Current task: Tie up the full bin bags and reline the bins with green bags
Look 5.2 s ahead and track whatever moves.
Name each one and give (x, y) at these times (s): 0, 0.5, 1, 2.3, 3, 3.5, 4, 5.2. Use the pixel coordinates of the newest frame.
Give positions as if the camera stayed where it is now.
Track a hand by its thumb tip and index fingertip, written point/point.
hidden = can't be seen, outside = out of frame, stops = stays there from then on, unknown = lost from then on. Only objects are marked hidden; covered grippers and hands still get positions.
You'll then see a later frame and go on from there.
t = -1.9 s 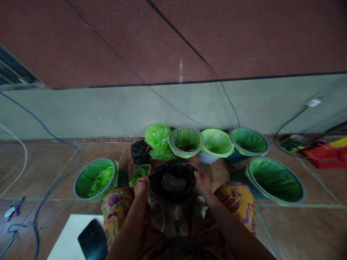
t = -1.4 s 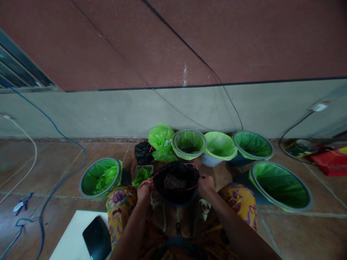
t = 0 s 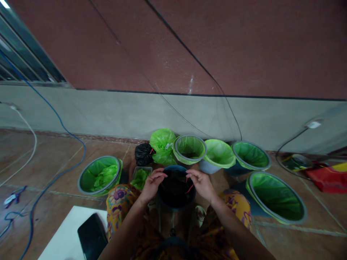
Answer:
left hand: (165, 176)/(167, 177) (178, 181)/(180, 173) (179, 175)/(179, 183) (178, 179)/(180, 181) (177, 178)/(178, 179) (177, 179)/(178, 182) (172, 173)/(172, 180) (177, 178)/(177, 179)
right hand: (190, 174)/(186, 172) (181, 168)/(176, 167) (184, 161)/(181, 159) (176, 179)/(174, 180) (177, 181)/(175, 171) (183, 179)/(178, 181) (188, 181)/(184, 182) (182, 179)/(179, 181)

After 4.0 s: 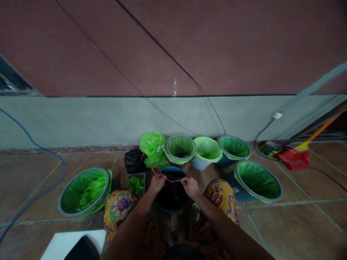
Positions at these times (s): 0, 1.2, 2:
left hand: (166, 176)/(166, 183) (172, 180)/(172, 181) (170, 178)/(173, 178)
right hand: (183, 182)/(179, 183) (177, 180)/(174, 183) (175, 177)/(171, 177)

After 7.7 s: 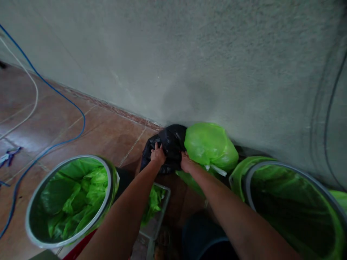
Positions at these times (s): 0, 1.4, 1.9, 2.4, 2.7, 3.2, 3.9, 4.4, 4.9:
black bin bag with red drawstring: (171, 147) (171, 178) stops
loose green bin bag: (154, 202) (154, 202) (154, 202) (145, 197) (123, 243) outside outside outside outside
right hand: (183, 162)/(182, 152) outside outside outside unknown

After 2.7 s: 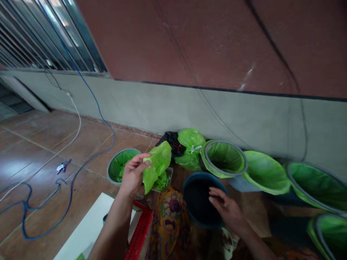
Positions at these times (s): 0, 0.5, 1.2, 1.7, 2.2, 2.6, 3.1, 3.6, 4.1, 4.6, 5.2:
loose green bin bag: (157, 165) (191, 177) (211, 185) (195, 191) (207, 194) (217, 190) (214, 188) (217, 174) (206, 188) (196, 190) (191, 189)
left hand: (151, 163)/(150, 157) (176, 165)/(174, 150) (203, 176)/(201, 177) (222, 198)/(224, 190) (218, 208)/(217, 206) (200, 202)/(198, 197) (178, 173)/(178, 170) (179, 197)/(185, 191) (176, 193)/(177, 189) (168, 187)/(171, 185) (175, 187)/(171, 188)
right hand: (211, 198)/(209, 189) (254, 194)/(245, 184) (266, 214)/(268, 206) (231, 211)/(227, 208) (274, 201)/(261, 194) (344, 214)/(327, 201) outside (307, 247)/(295, 244) (285, 247)/(273, 239) (244, 252)/(241, 234) (216, 252)/(214, 230)

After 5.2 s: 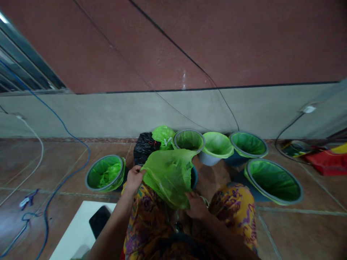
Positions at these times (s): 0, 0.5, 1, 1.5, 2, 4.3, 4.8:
loose green bin bag: (169, 176) (166, 178) (169, 178) (176, 172) (180, 163) (180, 211) (174, 191)
left hand: (145, 171)/(143, 172) (146, 172)/(146, 172) (145, 181)/(148, 172) (134, 176)/(137, 171) (132, 176)/(131, 175) (183, 250)/(189, 225) unknown
right hand: (188, 209)/(186, 196) (179, 204)/(180, 193) (196, 183)/(195, 184) (214, 169)/(214, 168) (229, 176)/(228, 175) unknown

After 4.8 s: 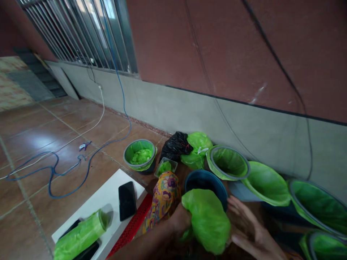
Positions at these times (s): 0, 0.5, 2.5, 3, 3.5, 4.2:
loose green bin bag: (212, 211) (210, 193) hidden (143, 155) stops
roll of green bin bags: (82, 235) (82, 235) (82, 235) (82, 235) (89, 230) (183, 216)
right hand: (227, 235)/(221, 201) (213, 194)/(209, 182) unknown

